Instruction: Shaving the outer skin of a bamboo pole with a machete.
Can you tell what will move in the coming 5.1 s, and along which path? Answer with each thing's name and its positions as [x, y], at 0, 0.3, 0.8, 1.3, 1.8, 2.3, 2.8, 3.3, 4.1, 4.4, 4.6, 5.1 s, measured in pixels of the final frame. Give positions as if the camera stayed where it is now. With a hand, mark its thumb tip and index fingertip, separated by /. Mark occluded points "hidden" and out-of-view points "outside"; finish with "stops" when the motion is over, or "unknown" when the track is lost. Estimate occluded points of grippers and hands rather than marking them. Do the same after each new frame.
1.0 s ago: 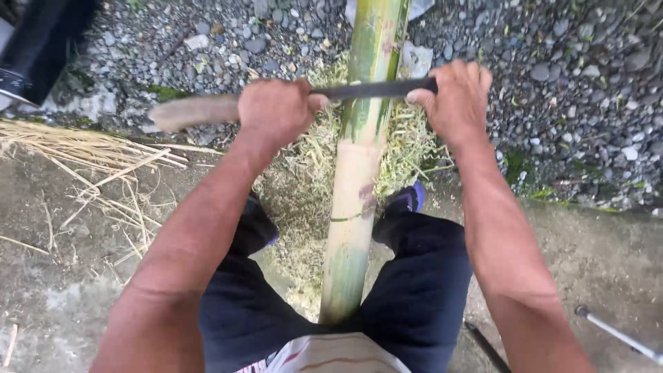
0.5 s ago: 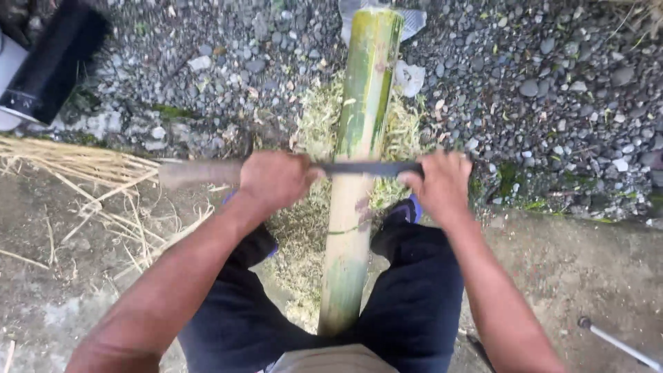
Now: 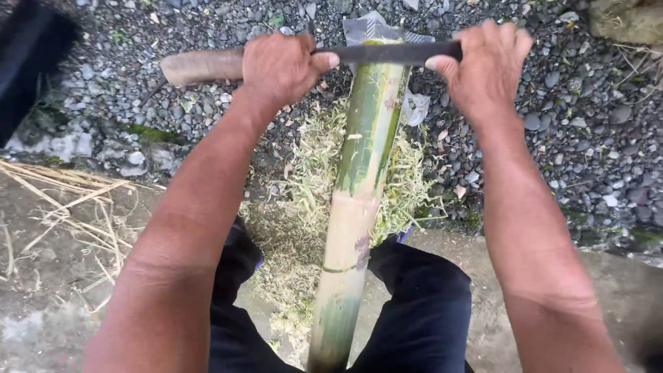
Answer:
machete with wooden handle: [337, 56] [330, 47] [327, 69] [304, 167] [313, 123] [318, 117] [317, 135] [318, 133] [307, 181] [328, 52] [328, 49] [329, 72]
left hand: [340, 59]/[305, 62] [341, 43]/[308, 44] [333, 70]/[305, 72] [315, 174]/[283, 183] [318, 125]/[283, 133] [321, 122]/[281, 120] [328, 140]/[297, 136] [318, 137]/[294, 145] [315, 180]/[282, 181] [339, 56]/[311, 60] [338, 52]/[306, 60] [340, 75]/[299, 89]
right hand: [431, 68]/[457, 49] [423, 70]/[454, 52] [416, 82]/[442, 65] [387, 178]/[411, 165] [397, 135]/[420, 122] [393, 152]/[420, 146] [400, 164]/[423, 153] [396, 137]/[421, 125] [389, 190]/[414, 178] [414, 65]/[438, 47] [413, 58]/[437, 42] [408, 81]/[432, 76]

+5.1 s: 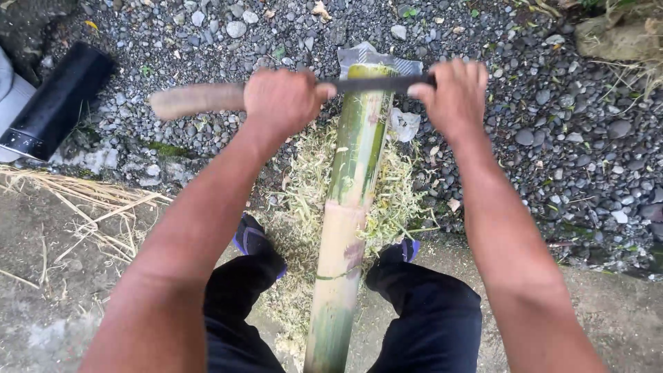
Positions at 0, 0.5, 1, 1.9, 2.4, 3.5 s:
machete with wooden handle: [327, 87] [332, 114] [306, 212] [300, 184] [301, 184] [308, 203]
left hand: [336, 90]/[298, 105] [338, 115]/[307, 125] [308, 211]/[280, 217] [297, 189]/[274, 200] [303, 189]/[280, 194] [300, 209]/[279, 217]
right hand: [406, 91]/[431, 85] [404, 119]/[427, 113] [383, 217]/[406, 199] [374, 180]/[395, 167] [377, 191]/[395, 185] [372, 196]/[390, 181]

